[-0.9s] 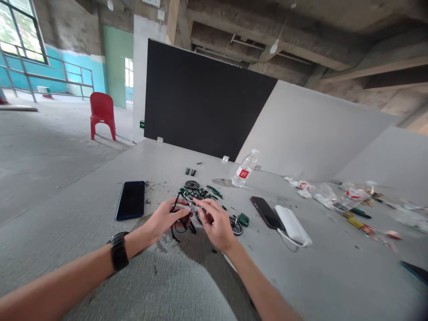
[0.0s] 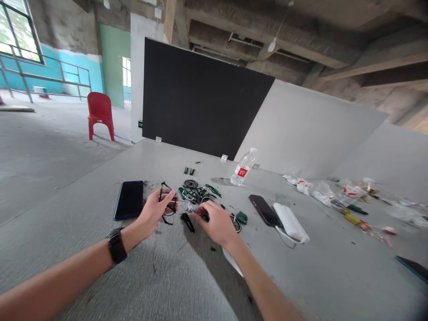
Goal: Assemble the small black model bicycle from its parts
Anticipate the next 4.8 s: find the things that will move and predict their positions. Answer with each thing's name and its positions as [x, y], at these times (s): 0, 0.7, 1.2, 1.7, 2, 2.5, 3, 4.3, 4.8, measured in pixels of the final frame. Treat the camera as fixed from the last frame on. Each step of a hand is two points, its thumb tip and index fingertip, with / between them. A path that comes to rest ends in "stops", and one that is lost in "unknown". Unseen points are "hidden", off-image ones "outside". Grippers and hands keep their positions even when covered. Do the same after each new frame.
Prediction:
black model bicycle frame: [170, 203] [171, 204] [172, 205] [173, 206] [173, 206] [174, 205] [174, 205] [178, 208] [181, 210]
small black bicycle rack part: [188, 222] [192, 212] [195, 210] [197, 210] [196, 209] [192, 209] [192, 215] [196, 209] [198, 213]
left hand: [179, 190]/[174, 195] [180, 191]/[177, 196] [180, 190]/[177, 198] [181, 193]/[178, 199] [182, 193]/[179, 199] [188, 206]/[180, 197] [186, 204]/[177, 195] [185, 196]/[184, 202] [193, 215]/[193, 204]
right hand: [194, 213]/[197, 214] [190, 216]/[189, 208] [197, 209]/[191, 207] [203, 210]/[194, 206] [202, 212]/[194, 206] [191, 207]/[185, 202] [183, 213]/[186, 209] [195, 207]/[195, 195] [195, 206]/[197, 201]

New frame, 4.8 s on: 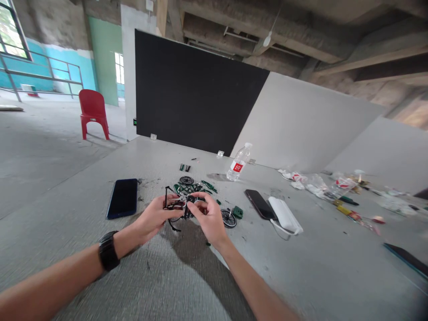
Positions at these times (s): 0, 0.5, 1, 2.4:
small black bicycle rack part: [189, 208] [191, 210] [188, 217] [185, 219]
left hand: [187, 211]/[187, 200] [189, 211]/[189, 202] [180, 198]/[181, 191] [181, 197]/[180, 192]
right hand: [189, 202]/[191, 197] [192, 201]/[195, 195] [186, 209]/[183, 207] [183, 210]/[179, 201]

